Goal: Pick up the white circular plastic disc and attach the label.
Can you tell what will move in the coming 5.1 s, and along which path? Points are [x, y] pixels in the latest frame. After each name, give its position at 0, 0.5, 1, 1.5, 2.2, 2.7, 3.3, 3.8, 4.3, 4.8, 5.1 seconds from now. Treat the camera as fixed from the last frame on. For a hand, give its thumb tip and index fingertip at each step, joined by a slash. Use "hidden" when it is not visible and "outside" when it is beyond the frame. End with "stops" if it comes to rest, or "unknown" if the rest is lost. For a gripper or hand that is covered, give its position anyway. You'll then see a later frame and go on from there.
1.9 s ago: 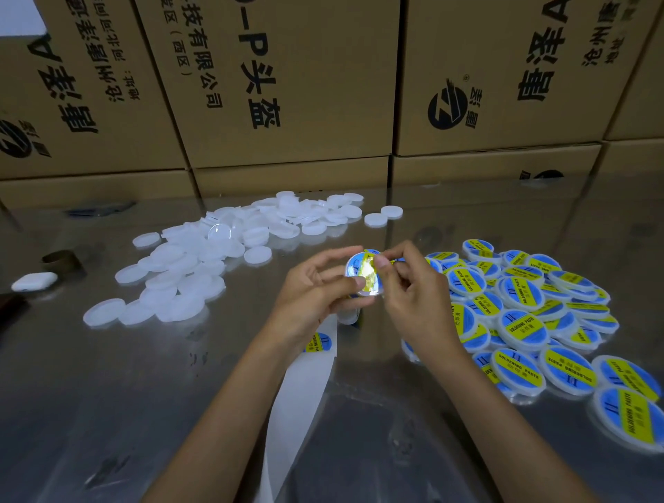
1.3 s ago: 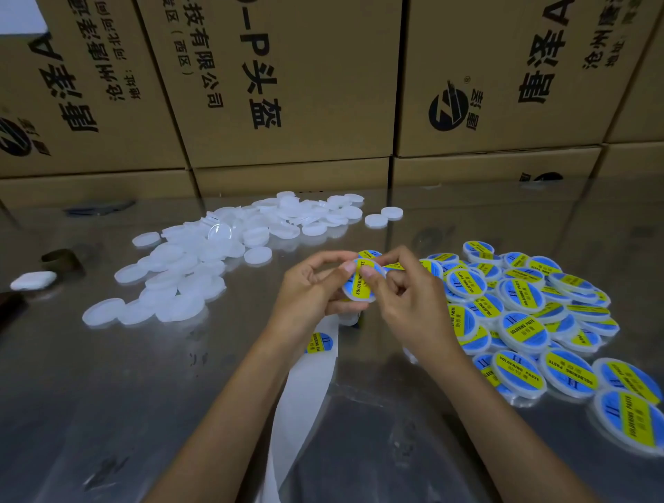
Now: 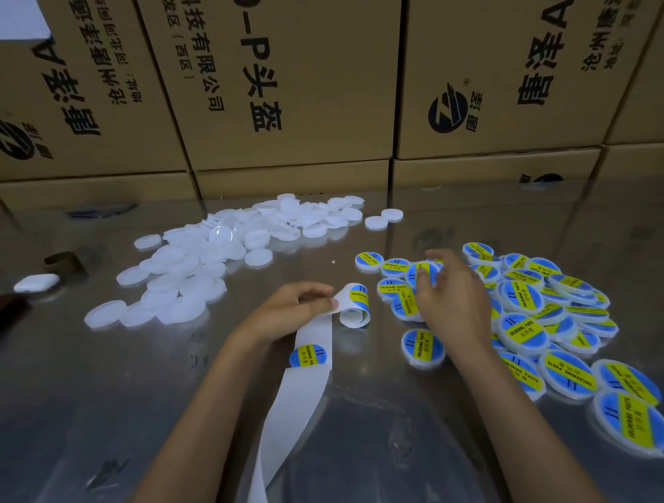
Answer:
white plastic disc: [196, 285] [196, 285] hidden hidden [206, 287] [227, 270] [300, 259] [311, 270] [308, 266] [309, 269] [328, 267]
label roll with white backing strip: [324, 327] [311, 318] [314, 306] [331, 330] [336, 334] [340, 335] [338, 335] [336, 339] [337, 338] [331, 333] [325, 346]
round blue and yellow label: hidden hidden hidden hidden [348, 308] [345, 303] [339, 300] [338, 326] [339, 306] [354, 277] [353, 273]
left hand: [337, 303]/[337, 294] [327, 312]/[320, 301] [204, 282]/[198, 274] [209, 286]/[211, 285] [215, 288]/[210, 284] [235, 274]/[223, 253] [305, 255]/[309, 248] [317, 265]/[320, 260] [312, 263]/[316, 259] [309, 267]/[316, 261] [316, 253]/[348, 261]
right hand: [423, 269]/[426, 253] [355, 311]/[350, 286] [366, 314]/[359, 285] [373, 304]/[363, 281] [354, 311]/[353, 292] [350, 302]/[346, 292] [345, 297]/[339, 283] [352, 313]/[352, 291] [343, 312]/[343, 289] [354, 285]/[356, 274] [351, 278]/[356, 267]

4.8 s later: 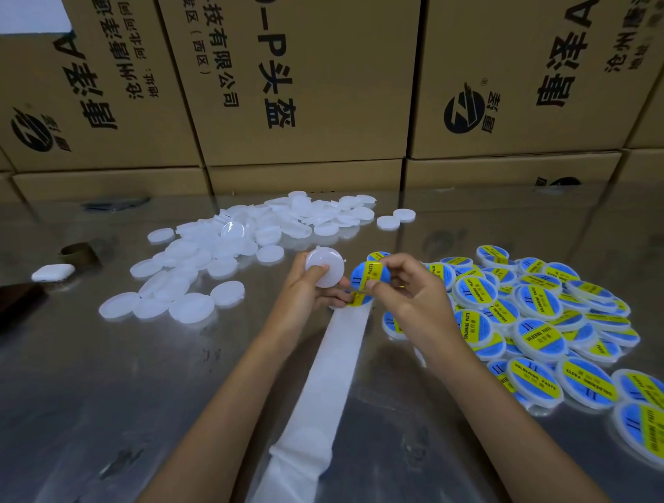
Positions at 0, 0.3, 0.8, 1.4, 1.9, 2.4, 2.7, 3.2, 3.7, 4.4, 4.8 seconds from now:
white plastic disc: [325, 267] [345, 265] [374, 271] [374, 268] [382, 279] [366, 271] [372, 274] [359, 283] [367, 277] [460, 274] hidden
round blue and yellow label: [369, 277] [369, 273] [377, 274] [374, 268] [382, 279] [366, 271] [372, 274] [359, 283] [367, 277] [460, 274] hidden
left hand: [323, 265]/[329, 259] [331, 251]/[363, 260] [358, 261]/[384, 257] [357, 258]/[386, 263] [374, 275]/[387, 254] [359, 256]/[364, 247] [373, 273]/[374, 247] [353, 260]/[366, 258] [367, 277]/[371, 251] [247, 278]/[248, 259] [234, 288]/[214, 284]
right hand: [369, 284]/[372, 273] [366, 277]/[372, 267] [370, 273]/[378, 267] [357, 280]/[386, 265] [395, 258]/[407, 283] [356, 282]/[377, 272] [389, 267]/[382, 266] [362, 284]/[364, 270] [374, 276]/[372, 254] [474, 278]/[486, 251] [437, 271]/[435, 259]

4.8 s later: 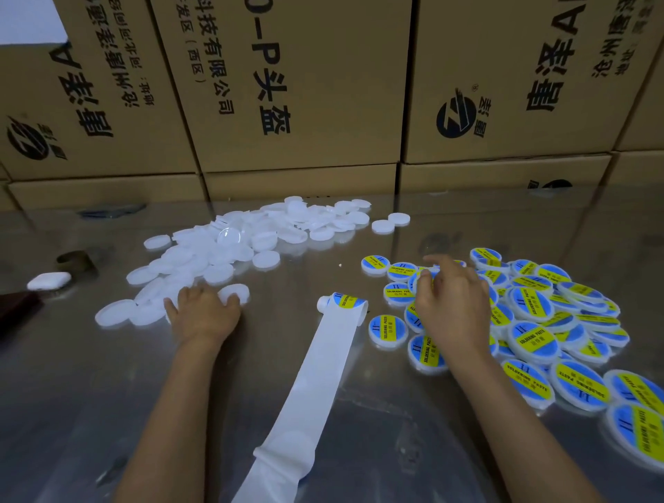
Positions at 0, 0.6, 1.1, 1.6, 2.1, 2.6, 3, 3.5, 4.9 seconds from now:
white plastic disc: [234, 295] [285, 274] [318, 264] [318, 271] [341, 280] [356, 285] [354, 280] [358, 281] [340, 288]
label roll with white backing strip: [331, 344] [333, 341] [346, 342] [340, 338] [339, 348] stops
round blue and yellow label: [348, 301] [344, 310] [345, 311] [341, 300] [359, 281] [359, 286] [355, 281] [358, 282] [340, 289]
left hand: [230, 294]/[210, 290] [285, 278]/[278, 281] [319, 267]/[324, 265] [321, 275]/[323, 261] [333, 269]/[353, 256] [345, 277]/[365, 259] [346, 272]/[364, 254] [353, 287]/[371, 255] [334, 270]/[348, 267]
right hand: [429, 275]/[427, 263] [354, 297]/[355, 305] [349, 306]/[342, 293] [348, 294]/[346, 290] [355, 282]/[367, 268] [353, 288]/[366, 274] [350, 284]/[378, 253] [363, 271]/[375, 278] [333, 304]/[351, 280]

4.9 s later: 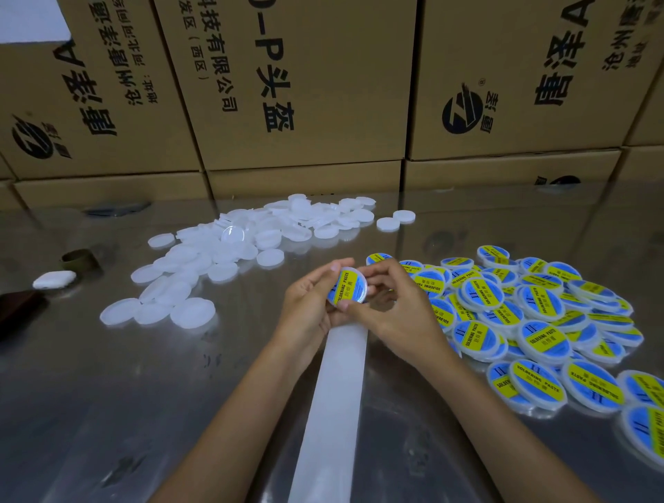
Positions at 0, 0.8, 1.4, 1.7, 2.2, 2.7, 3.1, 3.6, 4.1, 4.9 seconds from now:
white plastic disc: [347, 287] [371, 273] [464, 270] stops
white plastic disc: [193, 312] [193, 312] [193, 312] [193, 312] [199, 305] [284, 278] [304, 285] [305, 284] [311, 287] [355, 286]
label roll with white backing strip: [344, 351] [344, 351] [344, 351] [344, 351] [344, 351] [343, 344] [337, 349] [344, 349] [348, 347] [336, 365]
round blue and yellow label: [347, 287] [371, 273] [464, 270] stops
round blue and yellow label: hidden hidden [352, 302] [352, 302] [352, 302] [349, 304] [341, 317] [346, 314] [349, 313] [359, 285]
left hand: [340, 268]/[354, 265] [364, 284]/[357, 247] [309, 274]/[313, 260] [281, 287]/[293, 269] [246, 303]/[227, 283] [276, 256]/[290, 257] [309, 262]/[317, 261] [306, 269]/[320, 265] [311, 272]/[326, 267] [342, 269]/[369, 263]
right hand: [339, 303]/[358, 279] [378, 275]/[378, 261] [472, 274]/[487, 255] [451, 268]/[456, 254] [390, 289]/[383, 285] [361, 294]/[362, 298] [346, 315]/[342, 293] [351, 314]/[348, 305] [355, 311]/[353, 304] [351, 288]/[368, 274]

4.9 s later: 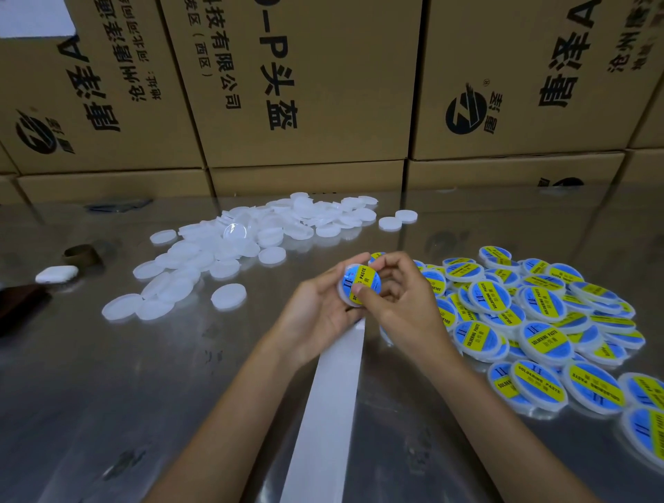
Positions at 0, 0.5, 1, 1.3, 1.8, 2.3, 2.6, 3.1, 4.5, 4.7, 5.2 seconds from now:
white plastic disc: [358, 284] [359, 281] [365, 281] [358, 277] [369, 285] [368, 288] [357, 281] [414, 260] [450, 285] stops
white plastic disc: [228, 297] [228, 297] [228, 297] [228, 297] [228, 297] [228, 297] [228, 297] [228, 297] [282, 269] [307, 269] [327, 281]
round blue and yellow label: [361, 283] [359, 281] [365, 281] [358, 277] [369, 285] [368, 288] [357, 281] [414, 260] [450, 285] stops
round blue and yellow label: hidden hidden hidden [346, 334] [346, 334] [346, 334] [346, 334] [346, 334] [337, 334] [340, 333] [346, 315]
left hand: [344, 267]/[372, 261] [347, 265]/[370, 257] [357, 265]/[380, 255] [348, 264]/[373, 255] [358, 261]/[392, 267] [359, 266]/[398, 269] [342, 260]/[376, 263] [328, 252]/[351, 250] [294, 277]/[282, 253] [314, 275]/[308, 252] [329, 281]/[332, 261]
right hand: [353, 286]/[370, 272] [353, 282]/[380, 257] [371, 267]/[391, 290] [349, 283]/[378, 286] [350, 280]/[390, 295] [382, 265]/[391, 296] [349, 284]/[374, 290] [400, 272]/[426, 253] [334, 331]/[334, 317] [339, 329]/[338, 316] [348, 313]/[349, 303]

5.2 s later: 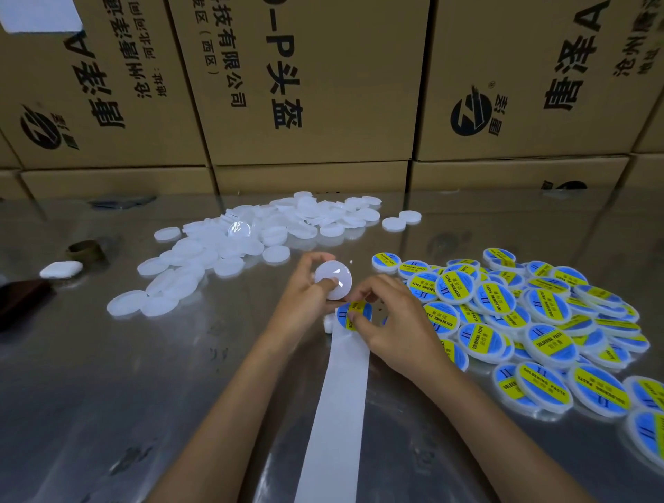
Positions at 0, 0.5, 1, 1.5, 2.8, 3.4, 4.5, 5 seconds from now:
white plastic disc: [333, 280] [326, 273] [363, 276] [374, 282] [374, 281] [380, 287] [368, 274] [363, 277]
label roll with white backing strip: [350, 353] [343, 393] stops
round blue and yellow label: [354, 314] [382, 285] [378, 277] [376, 282] [373, 281] [380, 287] [368, 274] [363, 277]
left hand: [334, 281]/[338, 260] [324, 277]/[328, 256] [346, 266]/[365, 250] [359, 274]/[378, 257] [359, 273]/[378, 259] [366, 276]/[390, 262] [351, 267]/[371, 252] [355, 262]/[368, 256]
right hand: [353, 312]/[355, 303] [374, 279]/[387, 274] [368, 281]/[385, 268] [367, 285]/[382, 271] [392, 268]/[399, 294] [395, 266]/[388, 284] [359, 283]/[388, 291] [379, 273]/[389, 291]

